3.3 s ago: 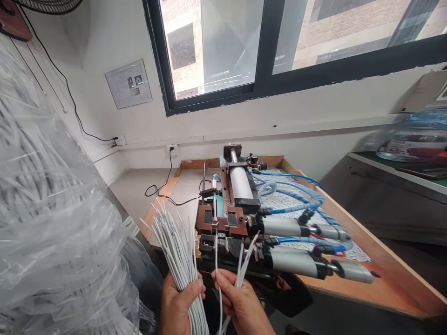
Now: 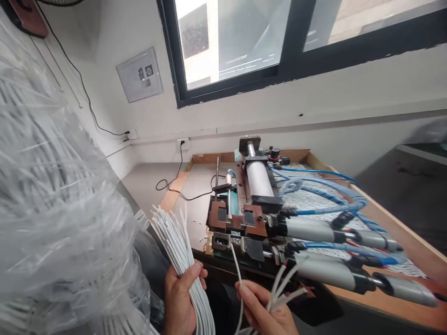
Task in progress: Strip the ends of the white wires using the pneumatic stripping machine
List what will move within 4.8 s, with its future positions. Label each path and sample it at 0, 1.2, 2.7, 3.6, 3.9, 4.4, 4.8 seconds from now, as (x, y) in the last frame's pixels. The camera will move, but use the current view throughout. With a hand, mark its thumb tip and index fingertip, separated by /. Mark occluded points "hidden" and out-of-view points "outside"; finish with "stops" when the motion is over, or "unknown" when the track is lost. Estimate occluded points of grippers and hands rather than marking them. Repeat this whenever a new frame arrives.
large bundle of white wires: (181, 255) (188, 281) (183, 282) (186, 279) (192, 271) (194, 272) (197, 269)
white wire: hidden hidden hidden (234, 276) (234, 272) (234, 271) (219, 270)
left hand: (199, 263)/(198, 265) (206, 298)/(202, 293) (199, 285)/(198, 288) (211, 307)/(209, 301) (213, 301)/(211, 295) (216, 300)/(211, 292) (220, 301)/(213, 288)

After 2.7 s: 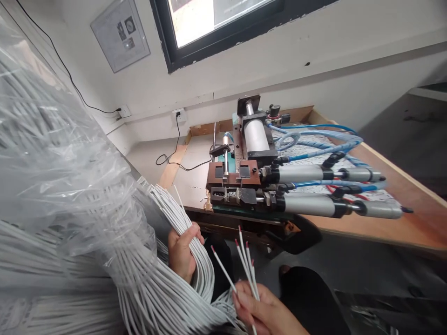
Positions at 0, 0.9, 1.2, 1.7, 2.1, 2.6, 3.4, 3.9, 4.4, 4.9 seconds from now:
large bundle of white wires: (183, 226) (185, 223) (190, 218) (192, 218) (195, 217) (190, 212) (206, 217) (198, 217) (195, 217) (193, 214)
white wire: hidden (227, 216) (227, 215) (227, 215) (214, 215) (228, 207) (244, 210) (248, 213) hidden hidden
left hand: (197, 227)/(196, 229) (207, 239)/(206, 236) (209, 235)/(207, 232) (211, 234)/(208, 231) (215, 235)/(210, 229) (211, 225)/(208, 223) (226, 243)/(221, 239) (213, 229)/(211, 232) (212, 229)/(210, 233) (209, 222)/(205, 223)
right hand: (237, 284)/(245, 308) (222, 219)/(214, 222) (224, 223)/(215, 230) (223, 225)/(219, 238) (220, 228)/(213, 231) (228, 204)/(223, 211) (222, 205)/(221, 216) (225, 210)/(225, 219) (224, 250)/(225, 249) (227, 209)/(223, 214)

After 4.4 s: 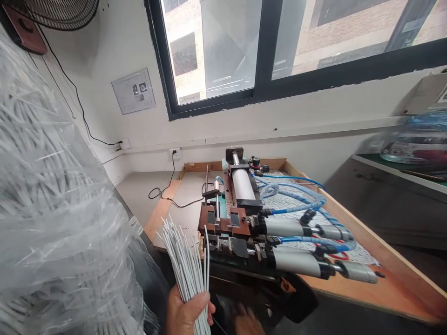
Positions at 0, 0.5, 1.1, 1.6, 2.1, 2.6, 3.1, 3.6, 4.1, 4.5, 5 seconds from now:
large bundle of white wires: (189, 272) (186, 267) (182, 264) (186, 259) (184, 257) (190, 258) (186, 260) (186, 260) (183, 261) (188, 261) (182, 259)
small bunch of white wires: hidden (224, 262) (222, 262) (244, 270) (244, 265) (238, 272) (248, 275) (245, 272) hidden hidden hidden
white wire: hidden hidden hidden hidden hidden hidden hidden hidden hidden (208, 262) (222, 265)
left hand: (207, 290)/(204, 294) (203, 280)/(199, 279) (200, 273)/(196, 274) (203, 267)/(201, 267) (202, 263)/(200, 265) (209, 268)/(206, 267) (205, 267)/(201, 267) (206, 267)/(201, 267) (201, 268)/(198, 268) (207, 271)/(205, 268) (200, 263)/(198, 265)
right hand: (218, 318)/(220, 316) (222, 264)/(217, 269) (218, 266)/(211, 273) (219, 270)/(214, 277) (220, 261)/(217, 270) (215, 273)/(212, 281) (221, 270)/(219, 274) (219, 265)/(222, 276) (217, 310)/(223, 317) (211, 273)/(204, 267) (218, 271)/(215, 281)

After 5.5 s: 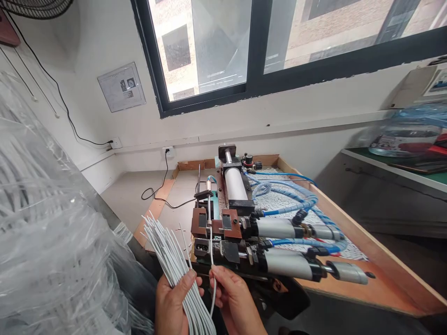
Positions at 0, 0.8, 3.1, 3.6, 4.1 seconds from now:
large bundle of white wires: (175, 264) (175, 265) hidden (174, 281) (174, 274)
small bunch of white wires: hidden hidden hidden (211, 279) (214, 268)

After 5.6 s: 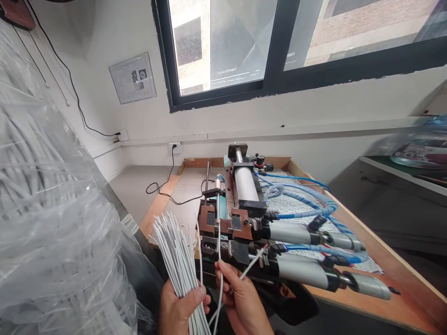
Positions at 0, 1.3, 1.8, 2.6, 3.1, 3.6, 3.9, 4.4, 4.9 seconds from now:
small bunch of white wires: (244, 275) (241, 286) (239, 273) (246, 278) (231, 289) (245, 279) (243, 278) (245, 281) (233, 279)
left hand: (204, 284)/(197, 282) (205, 287)/(202, 286) (204, 281)/(198, 281) (204, 276)/(200, 274) (203, 276)/(198, 274) (204, 273)/(199, 272) (204, 273)/(198, 273) (205, 276)/(199, 274) (206, 278)/(203, 275)
right hand: (220, 260)/(218, 270) (215, 279)/(210, 283) (219, 262)/(216, 273) (222, 265)/(218, 276) (205, 288)/(204, 294) (221, 268)/(220, 285) (221, 267)/(221, 282) (221, 269)/(220, 278) (211, 272)/(208, 275)

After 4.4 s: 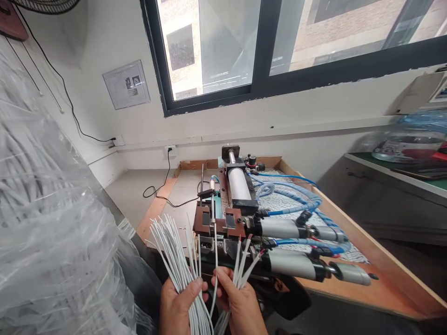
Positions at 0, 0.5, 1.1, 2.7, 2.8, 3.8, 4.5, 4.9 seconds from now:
small bunch of white wires: (238, 278) (228, 277) (237, 271) (232, 283) (236, 281) (237, 279) (235, 281) (237, 272)
left hand: (200, 276)/(196, 275) (201, 278)/(199, 275) (198, 272)/(195, 273) (206, 287)/(202, 282) (202, 283)/(198, 278) (201, 278)/(197, 274) (204, 282)/(201, 279) (198, 276)/(198, 276)
right hand: (216, 268)/(216, 277) (206, 272)/(203, 275) (216, 258)/(218, 269) (206, 278)/(206, 284) (212, 272)/(212, 279) (215, 267)/(217, 271) (212, 272)/(211, 280) (217, 262)/(218, 274)

